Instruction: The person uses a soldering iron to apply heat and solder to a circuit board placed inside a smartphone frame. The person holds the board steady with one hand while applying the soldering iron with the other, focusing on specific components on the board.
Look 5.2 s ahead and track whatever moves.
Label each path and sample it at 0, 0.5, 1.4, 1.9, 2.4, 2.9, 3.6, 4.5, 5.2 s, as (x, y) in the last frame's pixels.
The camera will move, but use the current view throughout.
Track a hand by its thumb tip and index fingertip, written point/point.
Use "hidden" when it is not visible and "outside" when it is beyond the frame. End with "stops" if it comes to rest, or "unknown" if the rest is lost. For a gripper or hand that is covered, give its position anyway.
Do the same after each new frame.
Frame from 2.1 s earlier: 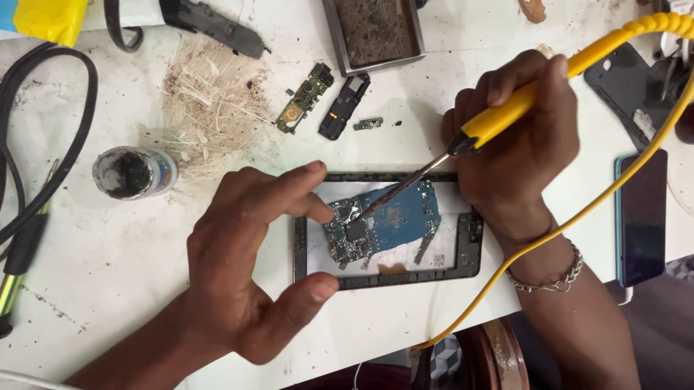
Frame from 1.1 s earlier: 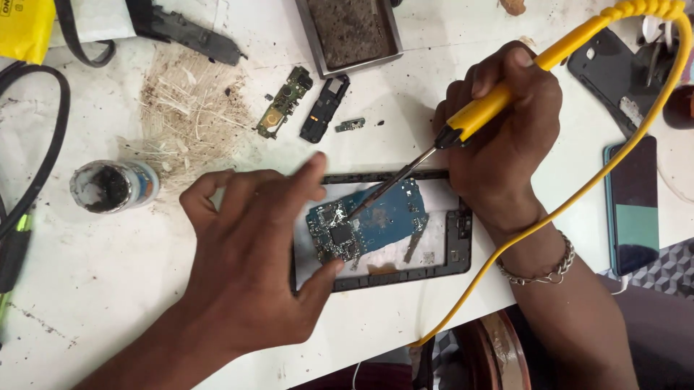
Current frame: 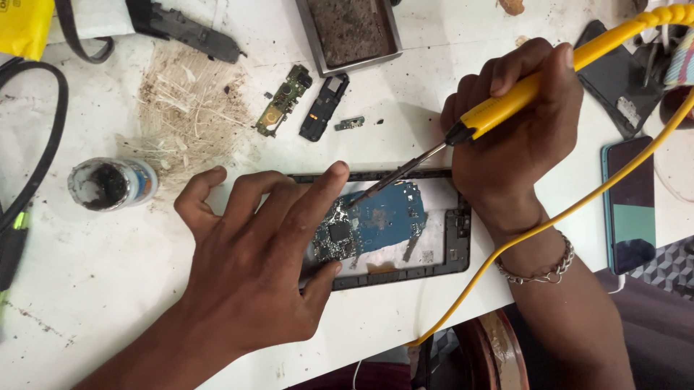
yellow soldering iron: (488, 115) (469, 119) (500, 112) (487, 117) (486, 119) (494, 121) (491, 118) (486, 118) (493, 119)
right hand: (576, 53)/(506, 103) (549, 56)/(486, 105) (584, 57)/(522, 103) (566, 66)/(510, 112) (554, 69)/(518, 99) (578, 74)/(527, 91) (577, 65)/(514, 111) (563, 65)/(510, 101) (568, 74)/(518, 111)

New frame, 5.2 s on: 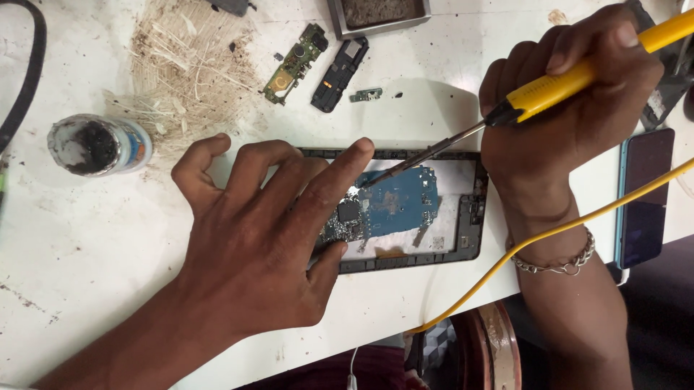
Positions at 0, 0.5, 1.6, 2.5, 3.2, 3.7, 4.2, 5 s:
yellow soldering iron: (531, 97) (536, 100) (524, 99) (531, 97) (536, 96) (545, 98) (553, 111) (535, 104)
left hand: (337, 247)/(360, 143) (343, 254)/(350, 156) (346, 262)/(330, 178) (347, 254)/(329, 186) stops
right hand: (632, 48)/(561, 90) (651, 45)/(563, 93) (646, 43)/(556, 88) (652, 44)/(558, 86) (655, 43)/(564, 90) (670, 59)/(567, 98) (672, 70)/(584, 89) (677, 54)/(564, 97)

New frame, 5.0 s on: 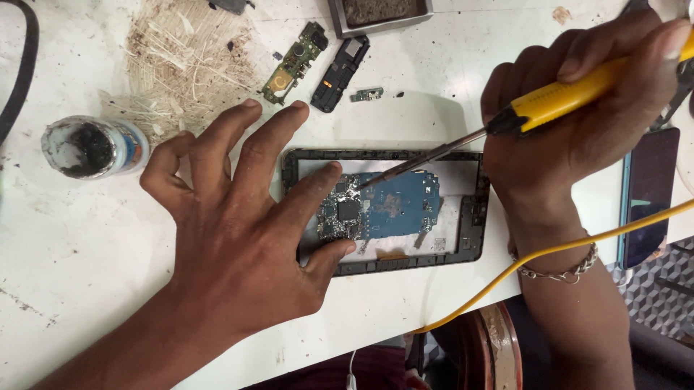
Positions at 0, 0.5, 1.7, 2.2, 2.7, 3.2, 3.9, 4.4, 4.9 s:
yellow soldering iron: (538, 105) (531, 106) (536, 103) (533, 102) (526, 97) (532, 93) (526, 98) (558, 116) (547, 136)
left hand: (345, 253)/(330, 185) (344, 251)/(332, 183) (351, 257)/(343, 151) (355, 255)/(347, 148) (361, 250)/(351, 148) stops
right hand: (684, 54)/(568, 98) (659, 57)/(565, 90) (669, 64)/(565, 98) (661, 63)/(564, 93) (638, 52)/(554, 87) (654, 54)/(558, 85) (647, 53)/(548, 91) (683, 95)/(586, 94) (645, 145)/(568, 109)

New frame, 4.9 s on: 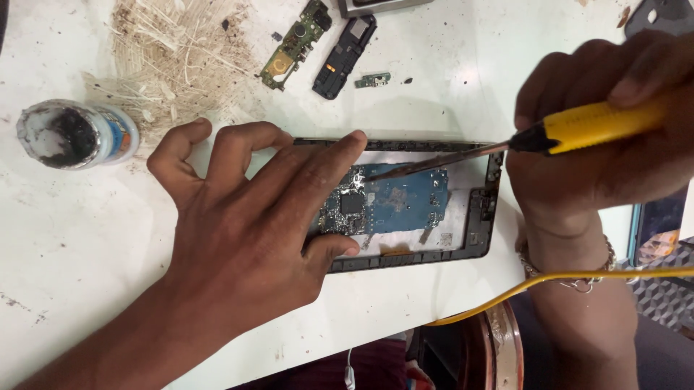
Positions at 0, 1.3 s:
yellow soldering iron: (573, 129) (595, 196)
right hand: (687, 142)/(598, 100) (613, 211)/(615, 173)

